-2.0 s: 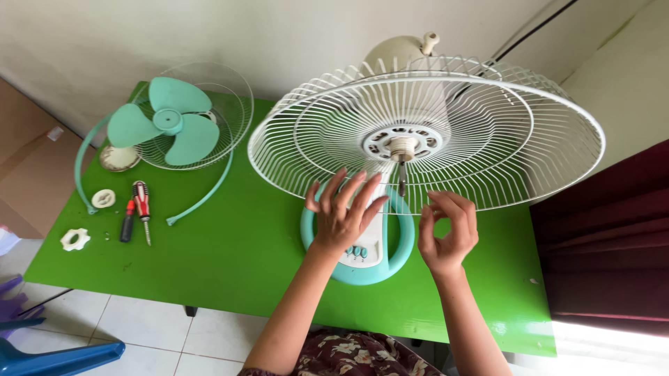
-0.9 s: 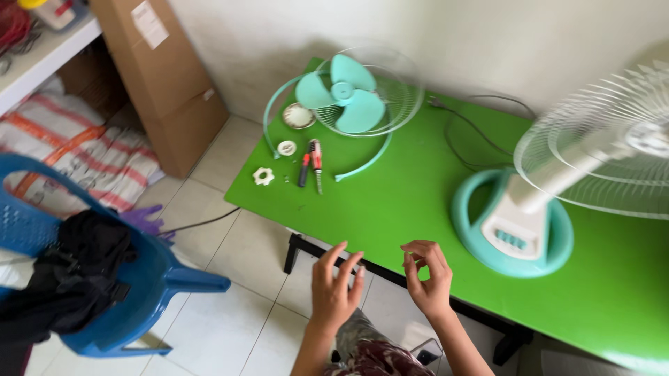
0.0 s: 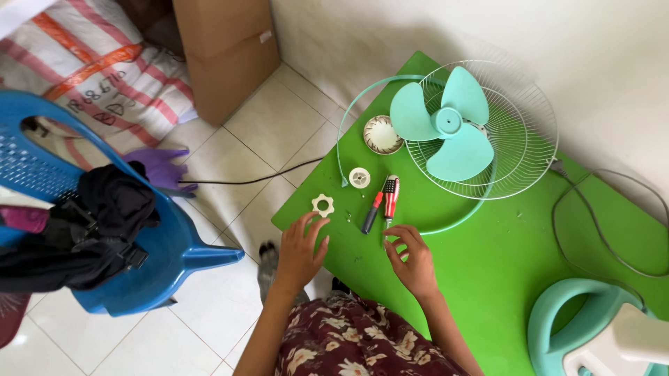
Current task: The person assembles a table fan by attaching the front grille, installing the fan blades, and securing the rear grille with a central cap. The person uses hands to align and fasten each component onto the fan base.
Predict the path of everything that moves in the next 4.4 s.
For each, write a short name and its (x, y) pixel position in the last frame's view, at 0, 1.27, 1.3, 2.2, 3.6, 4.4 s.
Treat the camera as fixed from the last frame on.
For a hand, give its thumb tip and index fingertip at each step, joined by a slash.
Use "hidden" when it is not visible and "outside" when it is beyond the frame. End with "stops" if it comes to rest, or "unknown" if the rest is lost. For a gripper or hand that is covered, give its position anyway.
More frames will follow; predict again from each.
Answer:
white plastic lock nut: (323, 205) (337, 214) (338, 214) (398, 355) outside outside
left hand: (326, 239)/(325, 220) (324, 219)/(337, 204) (325, 220)/(338, 204) (386, 358)/(395, 343) outside outside
right hand: (386, 244)/(387, 233) (327, 222)/(349, 211) (327, 222)/(350, 212) (375, 358)/(419, 358) outside outside

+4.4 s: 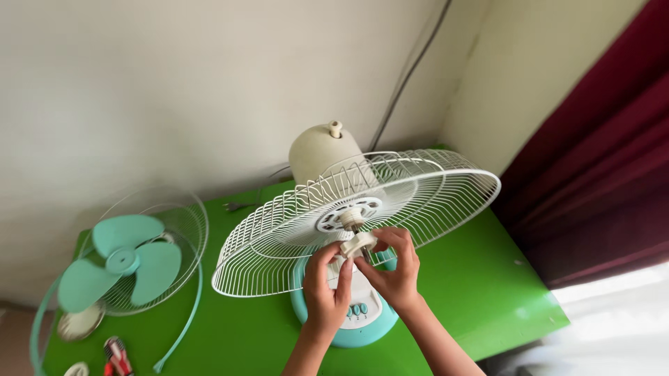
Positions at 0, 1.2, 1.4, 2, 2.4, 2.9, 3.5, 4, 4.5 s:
white plastic lock nut: (358, 243) (364, 232) (361, 228) (366, 223) (352, 223) (351, 224) (350, 219) (347, 222) (346, 231)
left hand: (350, 261)/(339, 246) (353, 244)/(349, 228) (355, 242)/(346, 230) (353, 243)/(347, 230) (339, 241)/(347, 224) (330, 253)/(336, 232) (328, 267)/(338, 237) (336, 251)/(354, 221) (329, 278)/(332, 247)
right hand: (354, 255)/(378, 231) (352, 251)/(380, 237) (365, 244)/(389, 225) (354, 239)/(388, 233) (369, 240)/(364, 224) (342, 239)/(369, 236) (358, 240)/(366, 215) (338, 272)/(341, 253) (365, 246)/(362, 227)

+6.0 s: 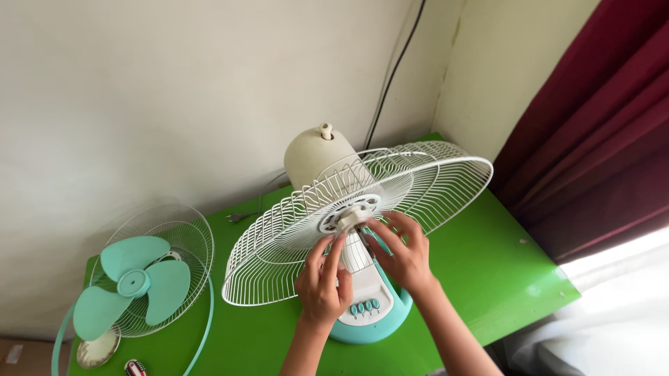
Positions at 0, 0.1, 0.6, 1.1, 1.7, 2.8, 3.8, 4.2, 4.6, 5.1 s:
white plastic lock nut: (353, 217) (350, 219) (355, 215) (349, 223) (353, 224) (361, 227) (365, 214) (370, 215) (353, 218) (339, 213)
white wire rear fan grille: (353, 215) (353, 215) (353, 215) (353, 215) (359, 215) (362, 220) (370, 209) (371, 209) (355, 214) (340, 211)
left hand: (337, 262)/(339, 232) (338, 264)/(338, 233) (328, 274)/(339, 249) (283, 258)/(250, 231) (269, 215)/(294, 171) (262, 248)/(282, 198) (270, 249)/(287, 199) (270, 239)/(278, 202) (339, 279)/(337, 265) (357, 234)/(359, 222)
right hand: (372, 235)/(372, 222) (367, 228)/(360, 213) (345, 250)/(356, 247) (350, 226)/(370, 207) (352, 224)/(376, 202) (354, 244)/(370, 215) (352, 242)/(367, 225) (359, 230)/(374, 205) (427, 201)/(475, 196) (421, 177)/(409, 175)

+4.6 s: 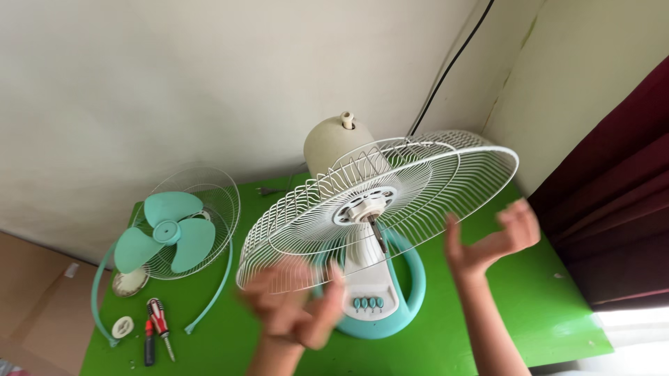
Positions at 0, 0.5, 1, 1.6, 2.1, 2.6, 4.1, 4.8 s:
white plastic lock nut: (367, 210) (358, 207) (354, 204) (363, 194) (378, 203) (390, 188) (394, 185) (379, 189)
white wire rear fan grille: (370, 207) (359, 205) (355, 204) (360, 197) (373, 205) (375, 195) (337, 224) (346, 230)
left hand: (344, 268)/(342, 253) (374, 230)/(377, 219) (364, 222)/(365, 216) (366, 215)/(368, 206) (397, 212)/(364, 203) (410, 195)/(389, 186) (396, 198)/(385, 184) (394, 210)/(358, 186)
right hand: (451, 210)/(504, 211) (451, 184)/(439, 181) (461, 207)/(449, 200) (469, 237)/(460, 213) (480, 170)/(465, 157) (428, 146)/(410, 133) (508, 189)/(518, 140) (509, 170)/(512, 144)

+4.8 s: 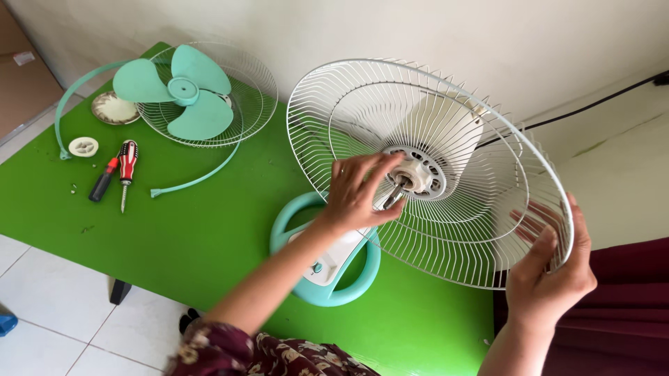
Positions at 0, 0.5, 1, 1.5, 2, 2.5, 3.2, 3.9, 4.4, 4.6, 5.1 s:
white plastic lock nut: (411, 175) (414, 178) (415, 180) (408, 184) (416, 165) (412, 155) (426, 157) (432, 181) (447, 179) (453, 180) (461, 177)
white wire rear fan grille: (420, 173) (419, 175) (419, 177) (415, 183) (419, 169) (420, 161) (420, 167) (431, 176) (439, 172) (443, 169) (447, 165)
left hand: (405, 203)/(399, 160) (425, 196)/(404, 161) (417, 193)/(424, 175) (406, 197)/(423, 187) (393, 187)/(416, 177) (393, 183)/(414, 168) (434, 123)/(446, 56) (458, 101)/(435, 65) (455, 92)/(429, 66) (459, 90)/(431, 65) (460, 79)/(432, 57)
right hand: (555, 226)/(573, 207) (551, 226)/(562, 210) (552, 227)/(561, 210) (548, 225)/(552, 213) (564, 188)/(558, 181) (558, 188)/(566, 173) (572, 201)/(571, 204) (398, 173)/(447, 181) (407, 175)/(449, 171) (409, 178)/(454, 170) (414, 178)/(457, 173)

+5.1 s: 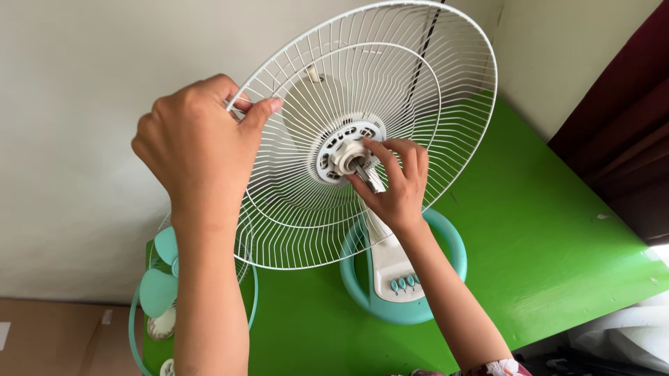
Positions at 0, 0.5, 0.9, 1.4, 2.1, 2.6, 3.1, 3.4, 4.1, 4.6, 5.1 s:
white plastic lock nut: (351, 157) (357, 163) (350, 177) (349, 182) (344, 172) (330, 165) (326, 174) (329, 174) (333, 157) (347, 138) (359, 137)
white wire rear fan grille: (354, 144) (358, 154) (353, 172) (350, 179) (328, 166) (328, 166) (328, 166) (328, 166) (331, 146) (346, 127) (359, 124)
left hand: (273, 100)/(234, 114) (287, 115)/(245, 124) (282, 134)/(242, 138) (279, 150)/(246, 153) (292, 234)/(284, 218) (320, 192)/(304, 164) (328, 205)/(316, 174) (327, 197)/(310, 168) (348, 155)/(312, 163) (355, 141)/(316, 145) (391, 231)/(378, 220)
right hand: (350, 171)/(367, 141) (344, 180)/(376, 160) (352, 192)/(345, 165) (347, 191)/(355, 167) (347, 184)/(355, 158) (346, 176)/(338, 153) (338, 181)/(337, 164) (341, 187)/(336, 165) (437, 130)/(436, 123) (467, 124)/(455, 118) (466, 85)/(456, 87)

